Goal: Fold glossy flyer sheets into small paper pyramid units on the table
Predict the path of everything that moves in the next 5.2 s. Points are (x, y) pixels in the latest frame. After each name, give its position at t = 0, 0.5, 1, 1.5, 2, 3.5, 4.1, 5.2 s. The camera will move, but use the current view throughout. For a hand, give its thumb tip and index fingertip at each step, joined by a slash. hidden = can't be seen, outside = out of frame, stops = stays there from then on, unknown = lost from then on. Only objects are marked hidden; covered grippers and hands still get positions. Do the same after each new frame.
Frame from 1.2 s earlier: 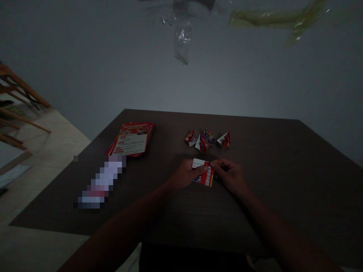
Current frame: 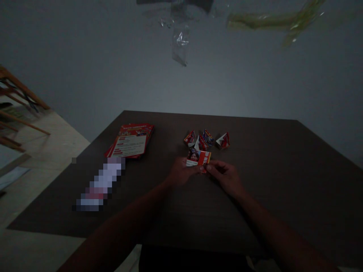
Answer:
red and white folded flyer: (199, 159) (201, 165) (201, 158) (206, 163) (208, 165) (205, 169) (207, 170) (201, 161)
left hand: (205, 168)/(202, 169) (207, 174)/(206, 172) (200, 165)/(200, 162) (206, 168)/(205, 168) (207, 170)/(206, 170) (205, 165)/(204, 165) (206, 167)/(204, 169) (199, 159)/(198, 161)
right hand: (207, 167)/(205, 167) (212, 163)/(211, 165) (211, 164)/(211, 167) (213, 161)/(210, 165) (216, 160)/(211, 160) (214, 161)/(210, 165) (215, 161)/(210, 162) (206, 168)/(208, 170)

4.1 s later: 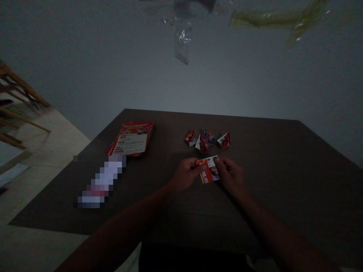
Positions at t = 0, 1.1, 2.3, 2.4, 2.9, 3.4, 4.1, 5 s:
red and white folded flyer: (208, 169) (203, 160) (204, 161) (205, 160) (208, 163) (206, 172) (205, 173) (201, 173)
left hand: (207, 166)/(205, 168) (201, 158)/(200, 160) (204, 162)/(204, 165) (201, 161)/(199, 156) (207, 176)/(209, 168) (205, 184)/(208, 182) (205, 182)/(208, 180) (194, 173)/(190, 174)
right hand: (216, 160)/(212, 162) (208, 167)/(209, 170) (209, 166)/(213, 150) (210, 165)/(213, 152) (210, 166)/(211, 157) (207, 175)/(206, 172) (209, 184)/(205, 179) (209, 175)/(205, 172)

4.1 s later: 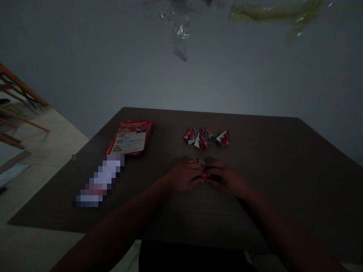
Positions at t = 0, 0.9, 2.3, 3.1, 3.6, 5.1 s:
left hand: (204, 181)/(208, 178) (193, 171)/(189, 172) (192, 166)/(189, 167) (199, 168)/(188, 167) (200, 168)/(188, 167) (187, 170)/(187, 168)
right hand: (209, 182)/(204, 177) (209, 173)/(204, 170) (206, 165)/(209, 169) (204, 164)/(209, 169) (202, 167)/(209, 170) (213, 169)/(212, 170)

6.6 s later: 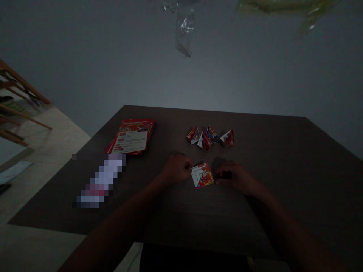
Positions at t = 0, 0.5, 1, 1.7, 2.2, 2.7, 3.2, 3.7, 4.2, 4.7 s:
red and white folded flyer: (202, 175) (202, 171) (205, 166) (206, 161) (207, 166) (204, 166) stops
left hand: (190, 170)/(192, 170) (191, 168)/(191, 168) (197, 170)/(195, 170) (202, 172)/(201, 173) (200, 167)/(203, 165) (199, 170)/(199, 170) (198, 169)/(196, 169) (201, 166)/(195, 168) (201, 165)/(194, 167) (206, 167)/(194, 168)
right hand: (216, 183)/(214, 175) (216, 174)/(212, 171) (213, 169)/(211, 157) (209, 167)/(208, 163) (211, 174)/(207, 170) (212, 175)/(208, 171) (213, 170)/(213, 171) (214, 167)/(216, 169) stops

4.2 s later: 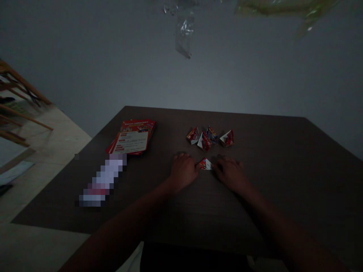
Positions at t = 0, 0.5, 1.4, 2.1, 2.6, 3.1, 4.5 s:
left hand: (201, 165)/(194, 167) (206, 166)/(194, 168) (204, 168)/(194, 168) (198, 167)/(192, 170) (195, 167)/(191, 169) (192, 167)/(194, 164) (204, 167)/(210, 158)
right hand: (214, 165)/(217, 168) (213, 165)/(217, 169) (209, 167)/(217, 171) (215, 168)/(219, 171) (220, 169)/(221, 171) (222, 170)/(221, 170) (214, 163)/(213, 165)

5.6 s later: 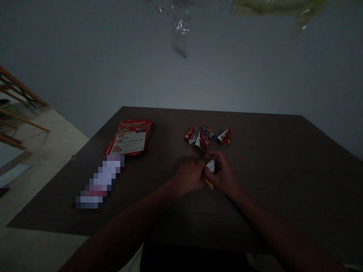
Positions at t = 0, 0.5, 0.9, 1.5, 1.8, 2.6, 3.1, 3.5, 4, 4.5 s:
red and white folded flyer: (209, 172) (208, 177) (201, 167) (198, 167) (198, 167) (200, 169) stops
left hand: (202, 177)/(203, 167) (206, 176)/(202, 170) (199, 172)/(197, 169) (203, 171)/(197, 175) (202, 171)/(197, 174) (199, 168)/(193, 166) (197, 170)/(194, 169) (201, 172)/(195, 170) (201, 170)/(195, 170) (202, 178)/(201, 171)
right hand: (205, 168)/(207, 155) (206, 162)/(207, 152) (214, 165)/(212, 161) (210, 173)/(204, 167) (209, 173)/(203, 169) (204, 179)/(200, 170) (201, 187)/(205, 185) (198, 193)/(202, 184) (197, 188)/(198, 178) (201, 183)/(195, 173)

